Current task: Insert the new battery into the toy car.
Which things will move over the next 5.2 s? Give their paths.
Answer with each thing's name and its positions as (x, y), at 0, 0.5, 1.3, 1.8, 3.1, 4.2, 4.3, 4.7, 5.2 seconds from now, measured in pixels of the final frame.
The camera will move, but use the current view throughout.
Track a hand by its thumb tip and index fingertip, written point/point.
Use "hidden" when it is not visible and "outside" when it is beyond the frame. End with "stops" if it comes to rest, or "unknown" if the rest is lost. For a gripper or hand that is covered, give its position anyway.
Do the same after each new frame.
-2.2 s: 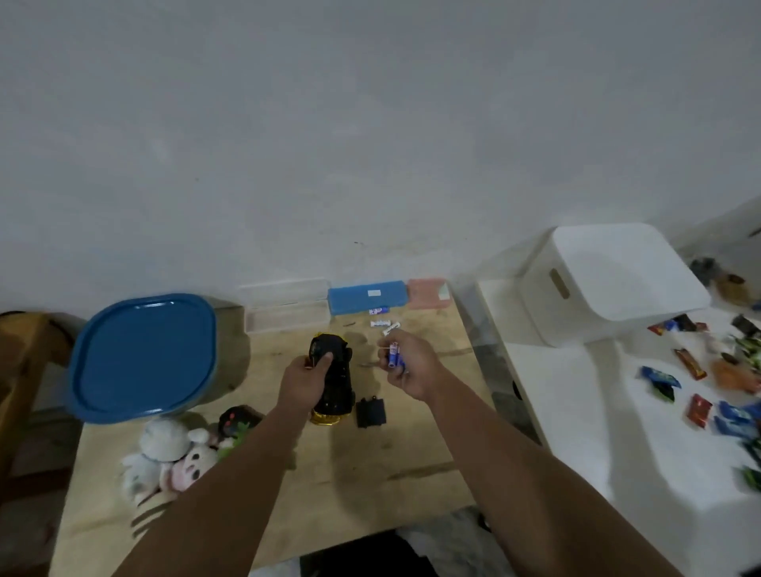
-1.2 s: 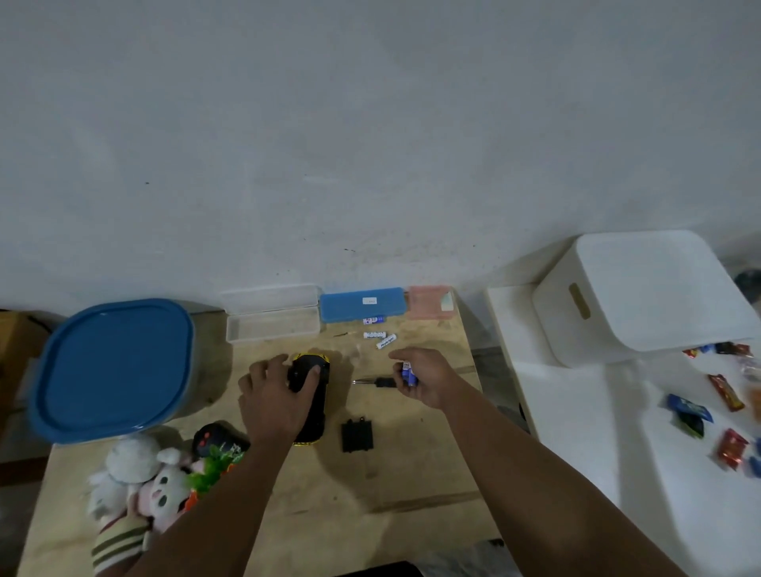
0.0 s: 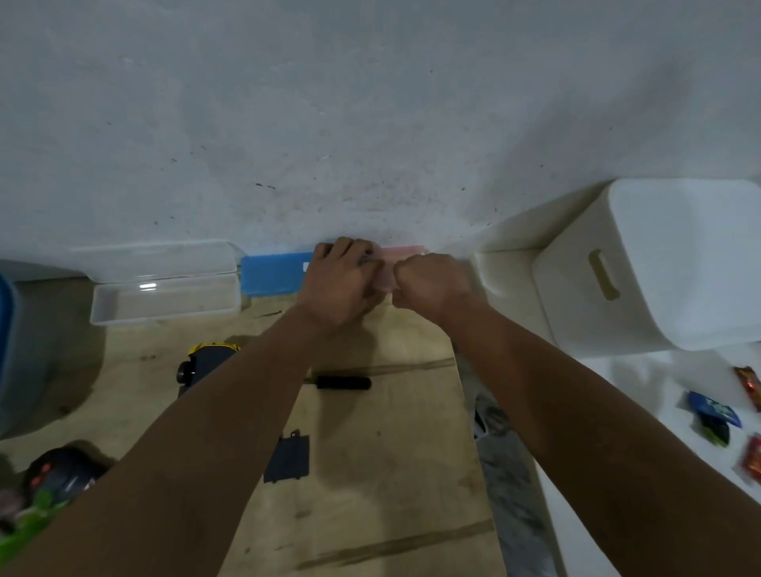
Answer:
black and yellow toy car: (207, 366) (207, 366) (207, 366) (207, 366) hidden (168, 414) (148, 414) (8, 438) outside
bunch of blue batteries: hidden hidden (393, 272) (378, 271) stops
white battery: (335, 324) (335, 324) (335, 324) (335, 324) (335, 324) hidden hidden (153, 332) (55, 361)
left hand: (381, 294)/(370, 269) (379, 288)/(379, 245) (392, 294)/(375, 252) (387, 300)/(370, 257) (354, 274)/(353, 244) (217, 424)/(182, 378) (204, 430)/(165, 370) (134, 405)/(91, 369) outside/(78, 331)
right hand: (402, 289)/(409, 288) (406, 276)/(417, 276) (398, 277)/(388, 258) (416, 267)/(423, 231) (406, 303)/(402, 281) (326, 339)/(329, 332) (312, 336)/(318, 327) (149, 324)/(144, 310) (43, 350)/(49, 345)

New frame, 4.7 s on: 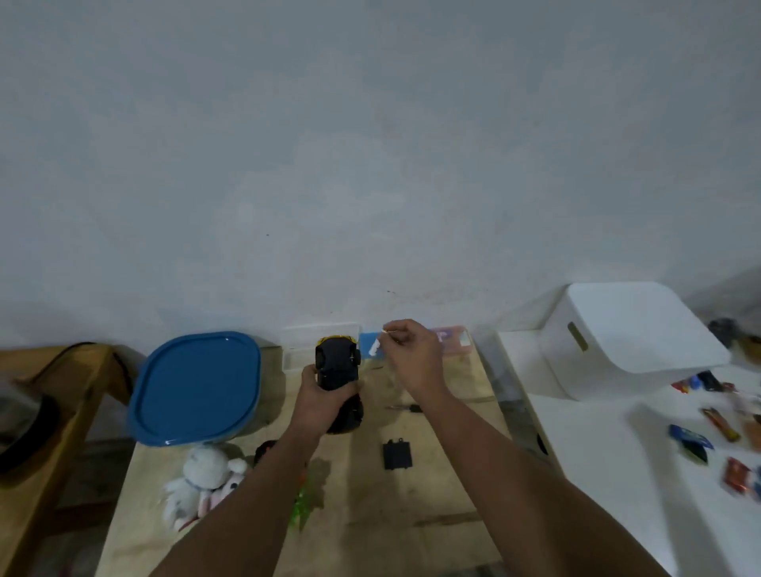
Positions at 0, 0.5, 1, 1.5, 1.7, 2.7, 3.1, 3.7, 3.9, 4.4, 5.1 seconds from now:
black and yellow toy car: (339, 378) (349, 363) (376, 366) (380, 375) (386, 368) (386, 381) (382, 372) (378, 379) (374, 376) (375, 370) (361, 391)
white battery: (375, 346) (355, 351) (378, 349) (391, 356) (392, 350) (393, 358) (404, 352) (386, 358) (383, 352) (375, 350) (362, 374)
left hand: (360, 382)/(333, 371) (328, 338)/(363, 339) (362, 333)/(395, 340) (382, 351)/(391, 355) (381, 342)/(398, 347) (381, 334)/(397, 356) (369, 335)/(388, 349) (359, 348)/(386, 356) (351, 349)/(384, 356) (356, 344)/(389, 349) (348, 363)/(372, 371)
right hand: (382, 339)/(383, 333) (367, 340)/(371, 337) (389, 338)/(393, 339) (393, 358)/(393, 352) (397, 355)/(395, 344) (392, 360)/(385, 351) (395, 352)/(398, 348) (393, 354)/(389, 344) (392, 348)/(390, 340) (387, 344)/(389, 337) (372, 379)/(372, 375)

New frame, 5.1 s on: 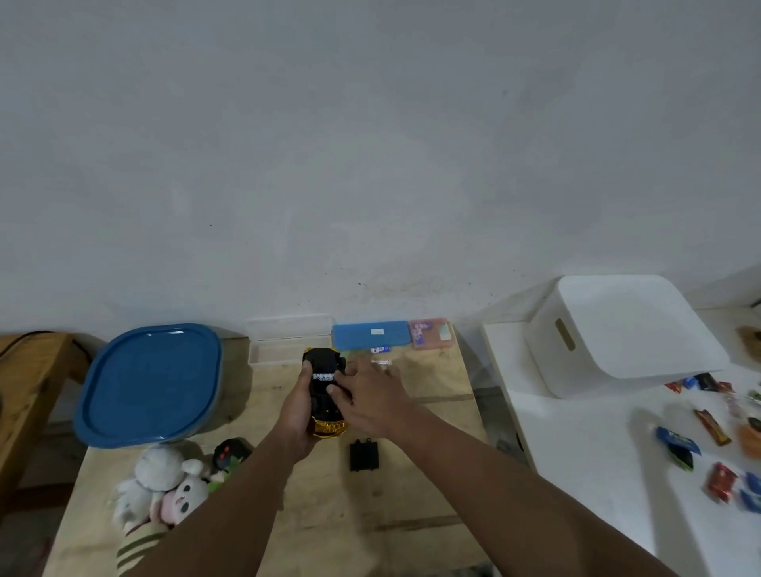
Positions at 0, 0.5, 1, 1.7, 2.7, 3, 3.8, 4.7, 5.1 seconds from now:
black and yellow toy car: (325, 393) (317, 379) (302, 385) (292, 395) (313, 381) (313, 380) (303, 379) (276, 353) (274, 351)
white battery: (323, 377) (301, 349) stops
white battery: (383, 363) (376, 360) (370, 357) (295, 380) (297, 356) stops
blue and white battery: (380, 350) (380, 350) (380, 350) (380, 350) (380, 350) (382, 347) (373, 359) (264, 367) (253, 373)
left hand: (309, 364)/(338, 371) (301, 356)/(329, 356) (287, 363)/(316, 364) (289, 359)/(318, 378) (299, 360)/(321, 363) (299, 362)/(321, 362) (288, 359)/(310, 359) (253, 334)/(295, 332) (254, 328)/(292, 332)
right hand: (331, 385)/(335, 377) (381, 377)/(369, 364) (373, 357)/(367, 351) (288, 378)/(284, 368) (380, 373)/(379, 348) (383, 367)/(378, 345) (375, 362)/(372, 356) (283, 352)/(291, 347) (277, 373)/(286, 349)

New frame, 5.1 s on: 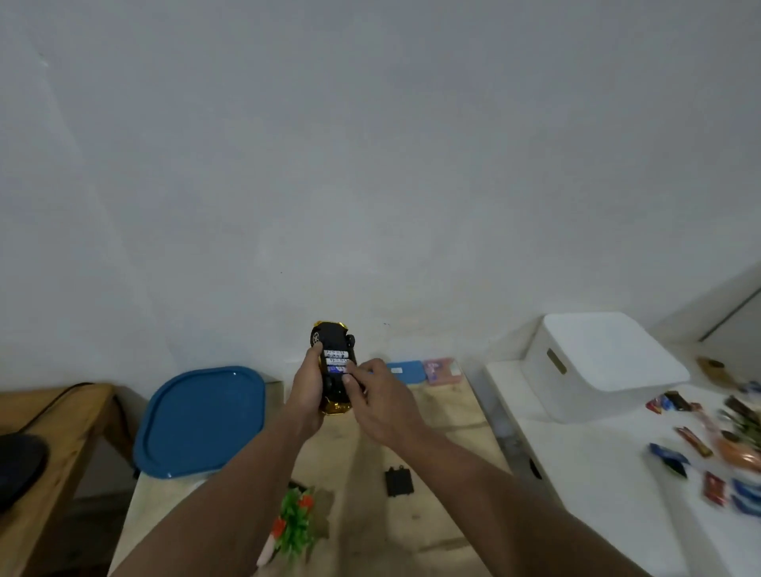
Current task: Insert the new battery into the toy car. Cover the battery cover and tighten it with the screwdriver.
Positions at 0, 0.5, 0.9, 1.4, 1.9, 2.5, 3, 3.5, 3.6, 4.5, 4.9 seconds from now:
black and yellow toy car: (334, 366) (327, 412) (316, 430) (318, 438) (328, 419) (343, 409) (341, 408) (342, 414) (341, 414) (346, 417) (354, 420)
black battery cover: (398, 482) (398, 482) (397, 485) (397, 489) (345, 403) (346, 400) (344, 403) (346, 410) (345, 410) (348, 414) (354, 420)
blue and white battery: (337, 370) (331, 419) (331, 419) (331, 419) (331, 419) hidden hidden hidden hidden hidden hidden
left hand: (320, 346)/(346, 352) (314, 390)/(337, 398) (303, 410)/(329, 414) (306, 417)/(333, 422) (319, 393)/(349, 406) (333, 382)/(362, 393) (331, 379)/(359, 390) (333, 384)/(361, 395) (336, 384)/(363, 395) (344, 392)/(359, 399) (357, 405)/(364, 400)
right hand: (349, 374)/(347, 361) (399, 477)/(397, 451) (400, 490)/(405, 469) (407, 474)/(407, 479) (358, 388)/(359, 389) (358, 383)/(358, 383) (359, 385)/(357, 385) (357, 391)/(356, 391) (357, 391)/(356, 392) (360, 398)/(355, 390) (368, 415)/(363, 393)

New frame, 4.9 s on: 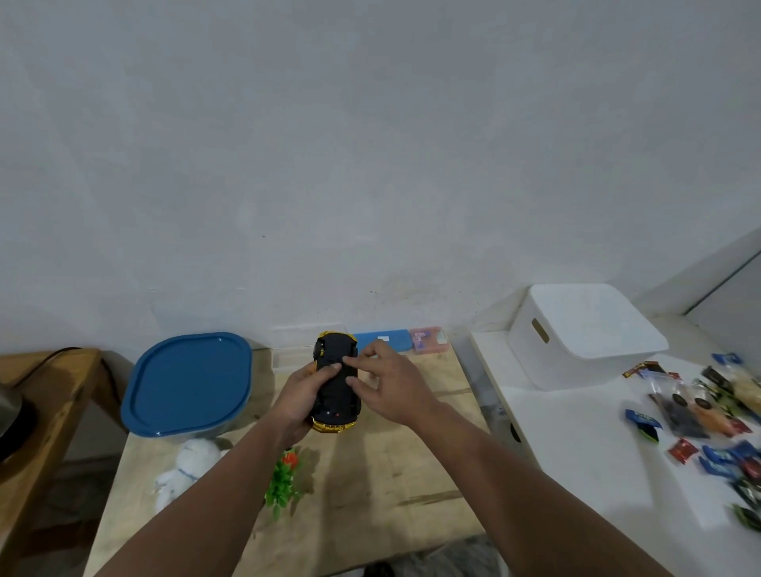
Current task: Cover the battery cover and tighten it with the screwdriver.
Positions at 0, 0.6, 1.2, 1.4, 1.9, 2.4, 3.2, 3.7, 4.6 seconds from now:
black and yellow toy car: (335, 382) (361, 375) (338, 404) (331, 402) (303, 375) (291, 375) (289, 373) (296, 370) (301, 380)
black battery cover: (335, 382) (365, 370) (306, 379) stops
black-handled screwdriver: hidden hidden (398, 392) (396, 384) (352, 355) (331, 362) (329, 358) (333, 357) (340, 362)
left hand: (338, 367)/(346, 363) (361, 359)/(367, 358) (332, 388)/(334, 390) (324, 386)/(327, 387) (298, 359)/(301, 361) (285, 358)/(289, 357) (285, 355)/(289, 349) (291, 353)/(295, 349) (299, 361)/(304, 356)
right hand: (348, 377)/(344, 356) (372, 369)/(369, 350) (409, 404)/(402, 390) (404, 398)/(400, 394) (354, 362)/(341, 355) (331, 365)/(323, 357) (332, 363)/(323, 352) (333, 363)/(332, 356) (335, 367)/(336, 364)

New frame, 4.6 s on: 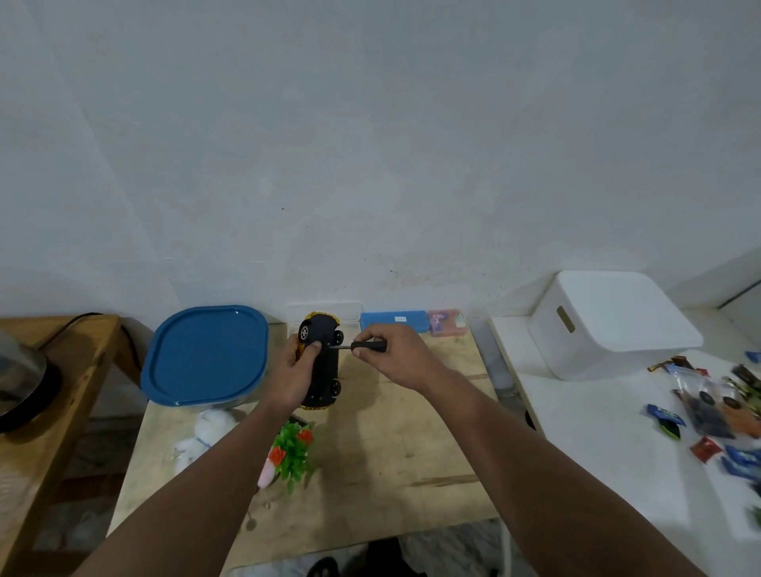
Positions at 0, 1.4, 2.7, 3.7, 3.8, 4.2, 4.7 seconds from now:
left hand: (318, 341)/(323, 336) (315, 342)/(325, 342) (323, 339)/(328, 332) (330, 351)/(334, 344) stops
right hand: (355, 349)/(356, 346) (360, 348)/(358, 346) (356, 347)/(368, 344) (364, 348)/(377, 354) (363, 345)/(378, 361) (360, 351)/(371, 350) (361, 346)/(381, 371)

